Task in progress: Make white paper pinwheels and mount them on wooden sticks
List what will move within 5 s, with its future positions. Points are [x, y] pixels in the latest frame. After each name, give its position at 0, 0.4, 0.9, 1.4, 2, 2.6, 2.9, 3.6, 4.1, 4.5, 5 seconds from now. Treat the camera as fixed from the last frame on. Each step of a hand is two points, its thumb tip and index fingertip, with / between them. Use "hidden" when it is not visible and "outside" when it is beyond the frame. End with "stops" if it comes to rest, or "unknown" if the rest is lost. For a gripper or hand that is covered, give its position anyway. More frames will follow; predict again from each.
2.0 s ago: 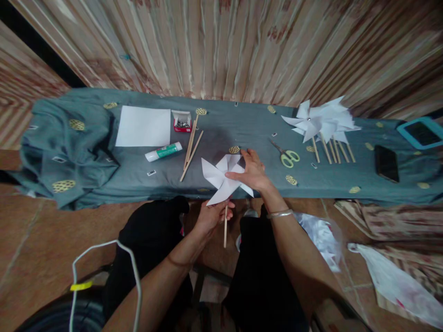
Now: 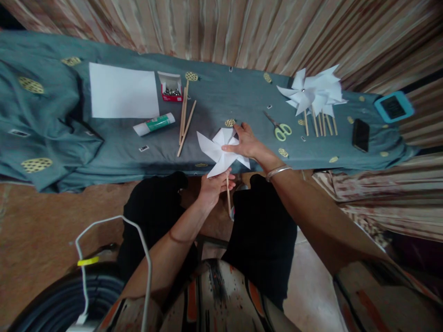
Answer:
white paper pinwheel on wooden stick: [223, 151] [223, 151] [224, 148] [224, 149] [224, 150] [224, 151] [224, 150] [238, 123] [258, 74] [258, 73] [260, 84]
left hand: [233, 169]/[232, 171] [232, 170]/[232, 170] [232, 170]/[231, 169] [234, 169]/[232, 169] [235, 169]/[233, 169] [238, 168]/[233, 169] [235, 169]/[233, 169] [248, 151]/[239, 153] [260, 112]/[251, 114] [251, 124]/[246, 119] [245, 128]/[242, 125]
right hand: [221, 151]/[231, 124] [221, 152]/[232, 126] [223, 147]/[234, 126] [224, 148]/[235, 125] [224, 148]/[234, 124] [223, 149]/[232, 125] [222, 148]/[232, 125] [268, 115]/[265, 110] [240, 143]/[235, 149] [235, 134]/[230, 138] [287, 105]/[285, 102]

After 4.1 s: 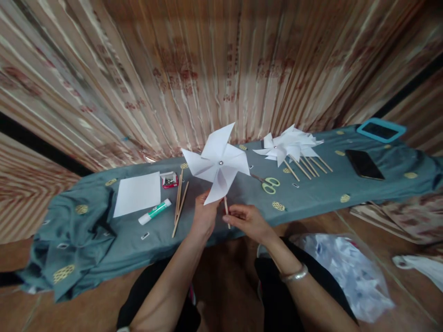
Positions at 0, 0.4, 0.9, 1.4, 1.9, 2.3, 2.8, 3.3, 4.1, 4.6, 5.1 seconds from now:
white paper pinwheel on wooden stick: [220, 165] [224, 161] [228, 166] [227, 166] [227, 167] [230, 167] [231, 169] stops
left hand: [227, 192]/[224, 192] [228, 198]/[225, 194] [225, 201]/[224, 198] [225, 201]/[222, 197] [224, 201]/[223, 197] [226, 202]/[225, 198] [226, 201]/[223, 195] [229, 204]/[227, 199] stops
right hand: [222, 218]/[222, 221] [220, 207]/[217, 210] [254, 175]/[255, 170] [248, 181]/[244, 179] [237, 186]/[240, 179] [236, 185]/[241, 175] [234, 188]/[235, 190] [248, 177]/[250, 171] [256, 178]/[259, 168] [249, 181]/[251, 171] [244, 191]/[244, 193]

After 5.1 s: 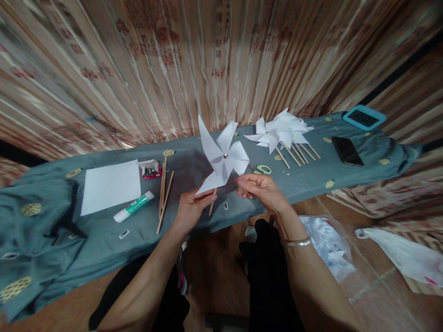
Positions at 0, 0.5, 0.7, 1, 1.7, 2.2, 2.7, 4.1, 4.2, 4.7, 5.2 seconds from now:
white paper pinwheel on wooden stick: [224, 158] [227, 159] [222, 159] [220, 157] [220, 156] [212, 149] [222, 156] [220, 160] [220, 160] [216, 153] [215, 148]
right hand: [236, 182]/[235, 184] [245, 171]/[250, 161] [237, 180]/[238, 169] [238, 181]/[237, 185] [223, 198]/[219, 188] [210, 209]/[212, 209] [255, 168]/[255, 162] [222, 193]/[226, 183] [219, 197]/[222, 186] [234, 191]/[233, 192] [219, 203]/[218, 205]

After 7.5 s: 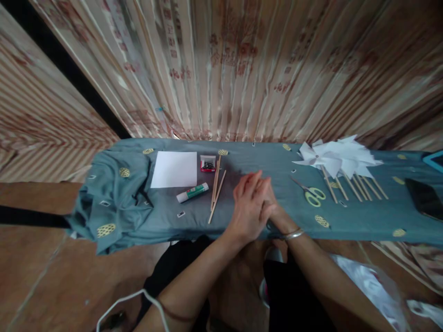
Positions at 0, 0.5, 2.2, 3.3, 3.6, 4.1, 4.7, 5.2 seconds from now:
square white paper sheet: [174, 170] [174, 170] [172, 167] [186, 153] [190, 148] [263, 181] [289, 188] [277, 206]
left hand: [275, 205]/[271, 180] [255, 193]/[244, 163] [242, 191]/[232, 165] [250, 196]/[241, 168] [253, 198]/[243, 167] [253, 203]/[243, 173] [260, 198]/[255, 208] [255, 198]/[256, 194]
right hand: [244, 189]/[236, 183] [176, 193]/[178, 170] [175, 183]/[186, 185] unknown

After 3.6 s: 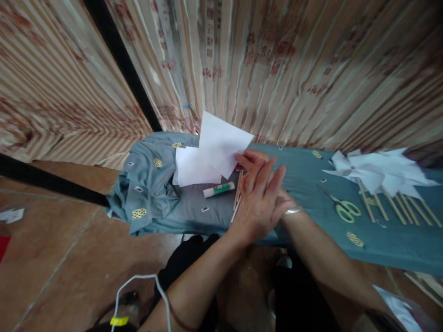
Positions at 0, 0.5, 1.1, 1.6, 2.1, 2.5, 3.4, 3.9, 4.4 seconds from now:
square white paper sheet: [223, 144] [294, 186] [323, 196] [306, 214] [303, 216] [292, 215] [283, 210] stops
left hand: [289, 201]/[282, 169] [283, 207]/[280, 175] [290, 203]/[283, 212] [284, 202]/[283, 198] [283, 210]/[285, 207] [282, 210]/[287, 192] [272, 207]/[279, 203] [283, 224]/[286, 212] [279, 241]/[284, 218]
right hand: [243, 159]/[241, 167] [319, 213]/[305, 202] [360, 213]/[357, 202] [345, 230]/[327, 223] [336, 225]/[320, 218] [306, 208]/[297, 205] [281, 197]/[277, 186] [282, 196]/[277, 185] [283, 203]/[279, 187]

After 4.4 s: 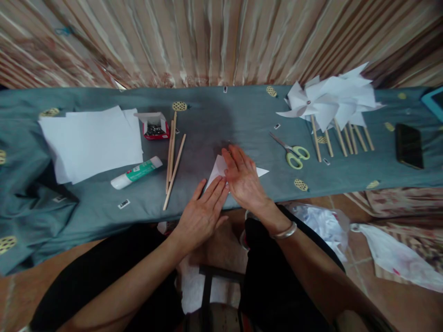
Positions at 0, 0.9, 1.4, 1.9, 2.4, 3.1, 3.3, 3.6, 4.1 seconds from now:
square white paper sheet: [227, 178] [229, 177] [228, 179] [228, 177] [243, 164] [245, 184] [240, 181] [237, 177] [232, 175]
left hand: [226, 213]/[229, 187] [203, 223]/[211, 200] [197, 225]/[204, 205] [210, 205]/[208, 176] [236, 189]/[253, 175] [229, 202]/[236, 201] [224, 200]/[228, 196] [220, 190]/[220, 182] [239, 205]/[247, 185]
right hand: [227, 170]/[221, 151] [265, 171]/[262, 153] [260, 173]/[256, 160] [261, 173]/[259, 174] [260, 195]/[255, 197] [272, 197]/[262, 195] [266, 196]/[259, 195] [258, 179]/[253, 179] [254, 174]/[251, 172]

